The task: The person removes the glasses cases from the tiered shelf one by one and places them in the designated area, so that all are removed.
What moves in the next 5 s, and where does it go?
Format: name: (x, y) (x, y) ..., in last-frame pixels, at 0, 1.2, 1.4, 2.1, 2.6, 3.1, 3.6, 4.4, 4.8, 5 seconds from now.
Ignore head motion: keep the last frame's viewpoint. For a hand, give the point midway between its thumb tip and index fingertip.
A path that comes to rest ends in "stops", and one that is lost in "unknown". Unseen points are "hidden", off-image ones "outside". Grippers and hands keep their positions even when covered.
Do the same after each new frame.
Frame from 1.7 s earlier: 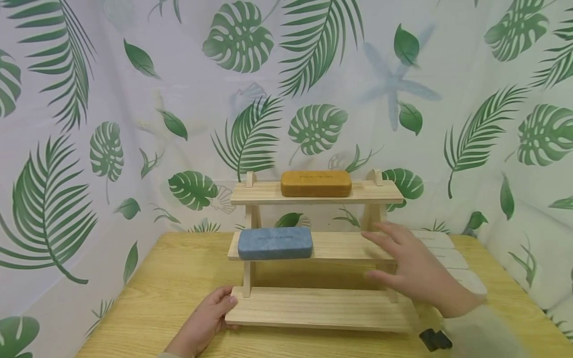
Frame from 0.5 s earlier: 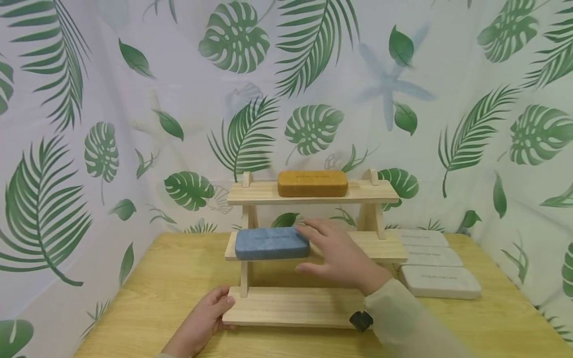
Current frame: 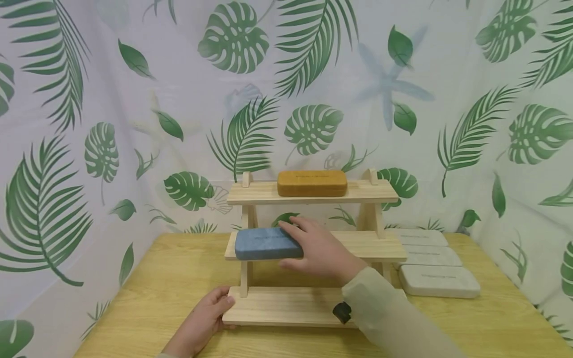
blue glasses case: (272, 243) (273, 243) (273, 244) (277, 251) (287, 259) (296, 260) (302, 264) (323, 266) (340, 271) (353, 274)
right hand: (288, 237) (275, 239) (276, 240) (280, 247) (289, 254) (297, 256) (304, 258) (324, 261) (339, 266) (352, 268)

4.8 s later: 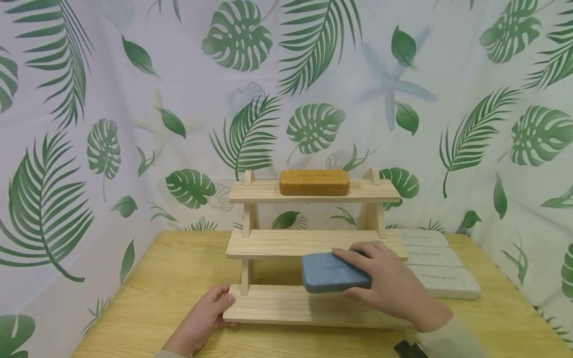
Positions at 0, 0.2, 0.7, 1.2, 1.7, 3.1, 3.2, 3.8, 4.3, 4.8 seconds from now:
blue glasses case: (342, 271) (355, 274) (393, 276) (427, 295) (457, 297) (455, 304) (455, 303) (458, 308) stops
right hand: (341, 265) (354, 267) (383, 274) (411, 283) (443, 286) (440, 299) (439, 299) (431, 285) (418, 264) (399, 241)

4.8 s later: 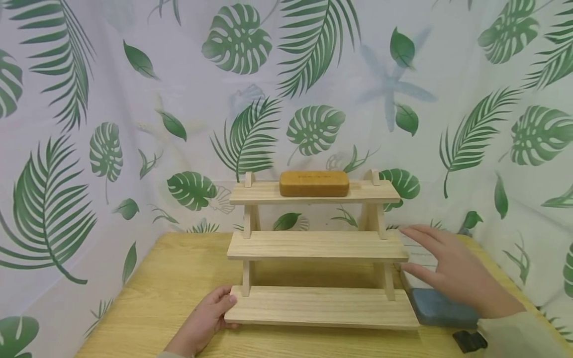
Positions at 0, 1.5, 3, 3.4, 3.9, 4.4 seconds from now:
mustard yellow glasses case: (314, 184) (314, 184) (314, 185) (315, 186) (319, 192) (326, 195)
right hand: (399, 242) (337, 182) (315, 185) (315, 188) (318, 193) (325, 196)

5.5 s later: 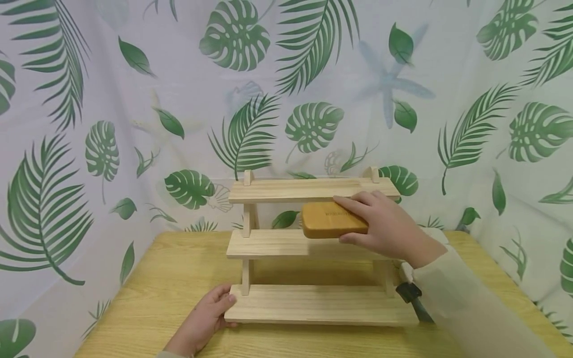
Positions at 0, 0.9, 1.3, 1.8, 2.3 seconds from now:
mustard yellow glasses case: (343, 220) (399, 248) (429, 269) (465, 308) (472, 330)
right hand: (341, 216) (390, 244) (418, 263) (447, 297) (454, 316)

